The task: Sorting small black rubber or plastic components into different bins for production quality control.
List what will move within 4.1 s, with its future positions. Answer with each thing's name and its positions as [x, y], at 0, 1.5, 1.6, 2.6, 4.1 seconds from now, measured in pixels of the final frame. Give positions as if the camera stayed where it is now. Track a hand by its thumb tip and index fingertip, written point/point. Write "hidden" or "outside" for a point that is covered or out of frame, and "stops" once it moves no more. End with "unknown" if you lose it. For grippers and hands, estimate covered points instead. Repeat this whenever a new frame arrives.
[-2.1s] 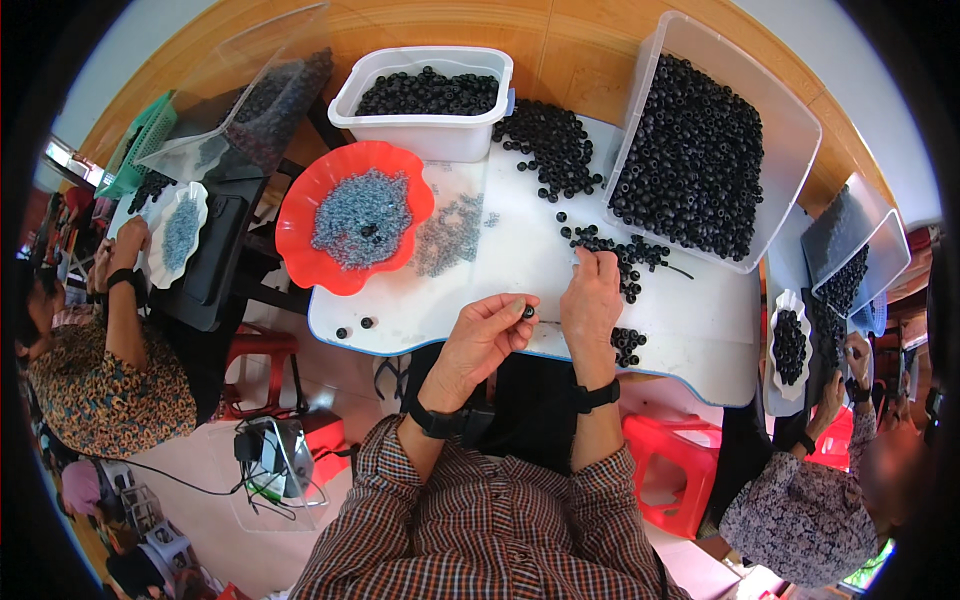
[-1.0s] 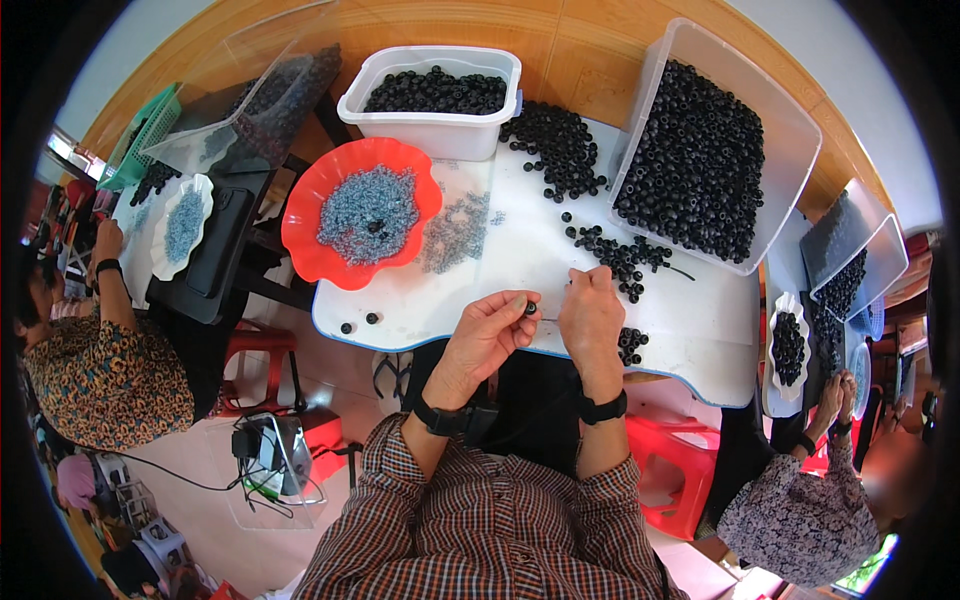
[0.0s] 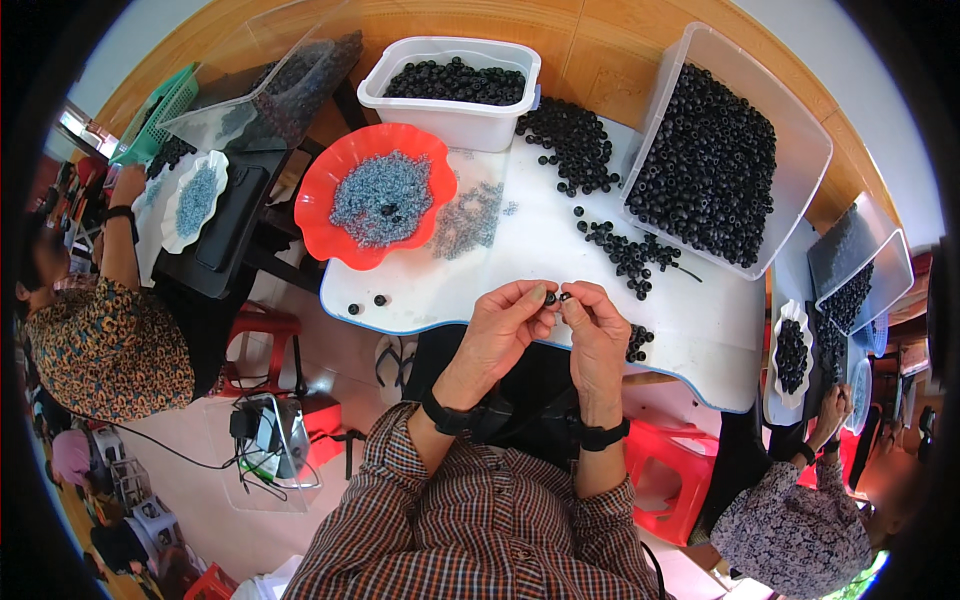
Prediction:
left hand: [535, 288]/[553, 287] [533, 310]/[543, 296] [533, 310]/[542, 297] [524, 304]/[546, 295] [411, 465]/[485, 383]
right hand: [567, 304]/[566, 291] [554, 318]/[555, 305] [551, 319]/[553, 307] [570, 323]/[568, 307] unknown

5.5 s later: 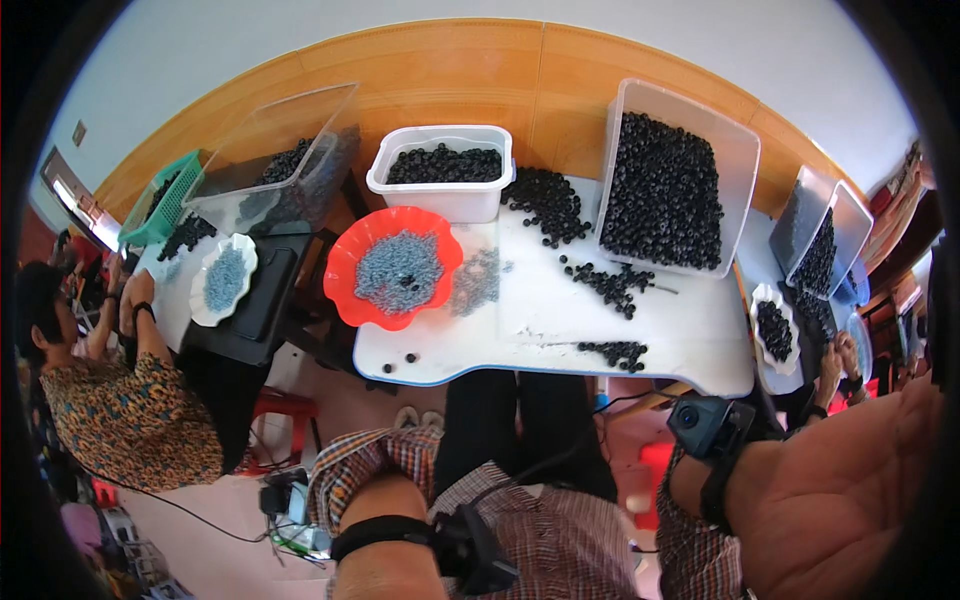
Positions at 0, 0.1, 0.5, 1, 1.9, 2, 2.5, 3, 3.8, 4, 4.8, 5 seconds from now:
left hand: [501, 559]/[574, 498] [505, 581]/[581, 521] outside/[599, 567] outside outside outside outside [309, 579]/[346, 571] [333, 560]/[361, 552] [336, 564]/[360, 555] [563, 302]/[562, 290] [578, 288]/[573, 268]

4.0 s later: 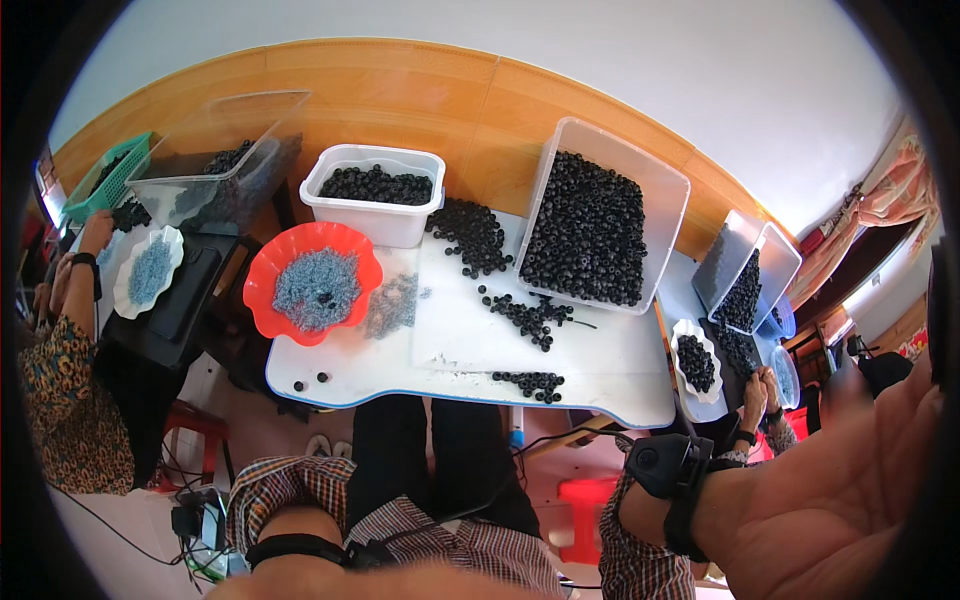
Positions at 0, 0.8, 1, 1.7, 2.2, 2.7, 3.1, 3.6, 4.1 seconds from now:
bunch of small black caps: [528, 316] [528, 316] [528, 316] [552, 303] [558, 305] [555, 309] [550, 319] [528, 326] [512, 330]
left hand: [241, 583]/[268, 576] [475, 330]/[474, 318] [490, 318]/[486, 298] [545, 321]/[532, 295] [556, 321]/[557, 286] [552, 325]/[556, 300] [540, 330]/[538, 317] [522, 338]/[523, 321] [515, 339]/[516, 318]
right hand: [873, 496]/[885, 461] [565, 350]/[576, 329] [544, 355]/[565, 329] [530, 358]/[569, 307] [531, 362]/[561, 310] [531, 359]/[551, 308] [529, 352]/[542, 319] [517, 351]/[526, 325] [515, 351]/[521, 321]

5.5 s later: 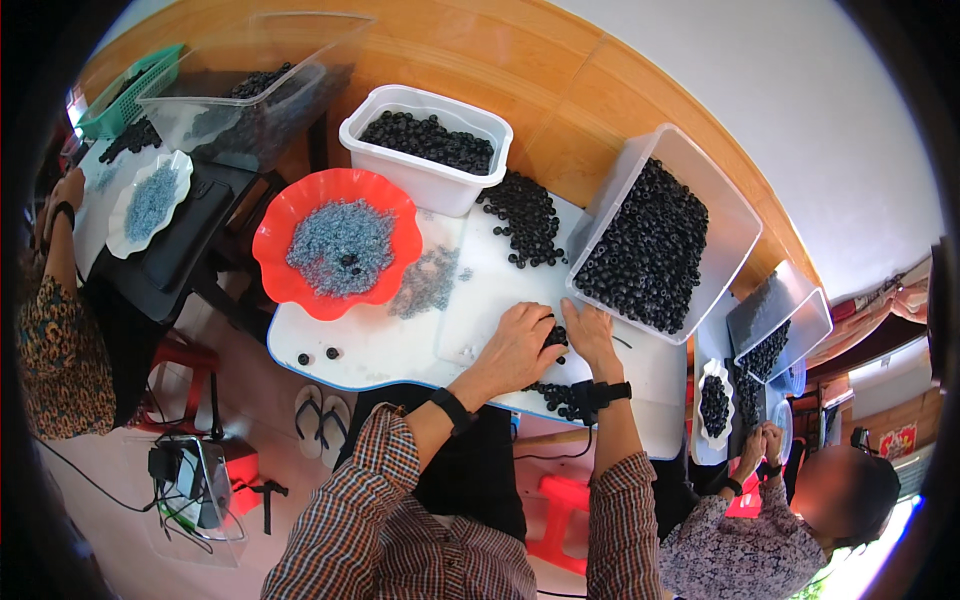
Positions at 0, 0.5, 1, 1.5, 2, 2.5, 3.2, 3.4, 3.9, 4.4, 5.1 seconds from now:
left hand: [561, 351]/[554, 322] [559, 352]/[552, 322] [559, 355]/[553, 320] [555, 360]/[549, 316] [551, 354]/[547, 303] [538, 331]/[529, 297] [521, 386]/[519, 369] [524, 386]/[523, 367] [520, 380]/[521, 367] [523, 383]/[523, 372] [526, 383]/[529, 364]
right hand: [563, 307]/[583, 294] [561, 303]/[582, 290] [575, 335]/[559, 316] [582, 346]/[564, 317] [557, 343]/[546, 303] [592, 347]/[579, 313] [577, 397]/[577, 378] [563, 418]/[564, 402] [537, 426]/[536, 414] [537, 415]/[535, 403] [539, 407]/[537, 395]

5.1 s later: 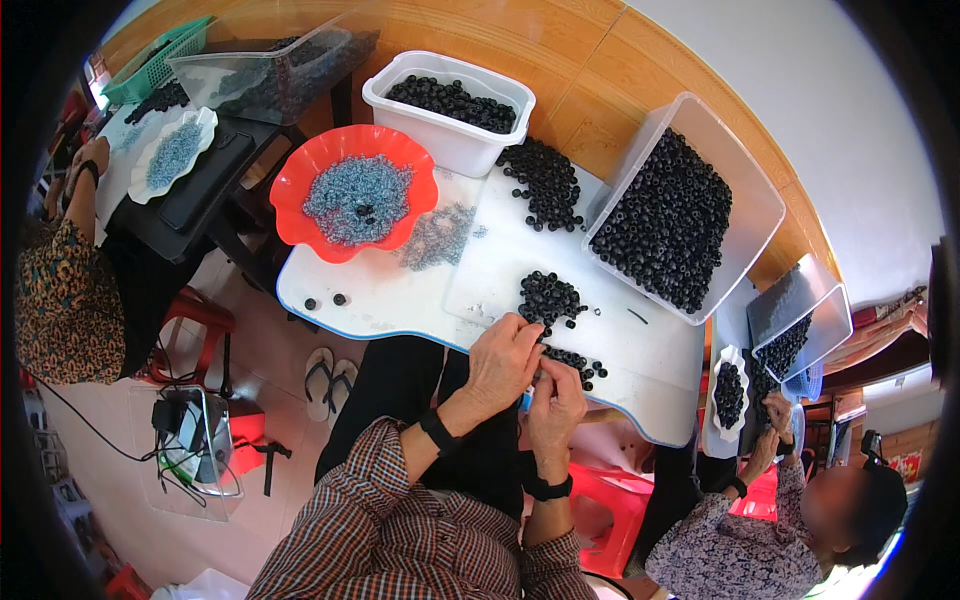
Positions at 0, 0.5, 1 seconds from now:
left hand: [536, 348]/[540, 328] [521, 365]/[519, 351] [502, 368]/[510, 370]
right hand: [548, 375]/[546, 362] [538, 376]/[540, 358] [508, 385]/[516, 376]

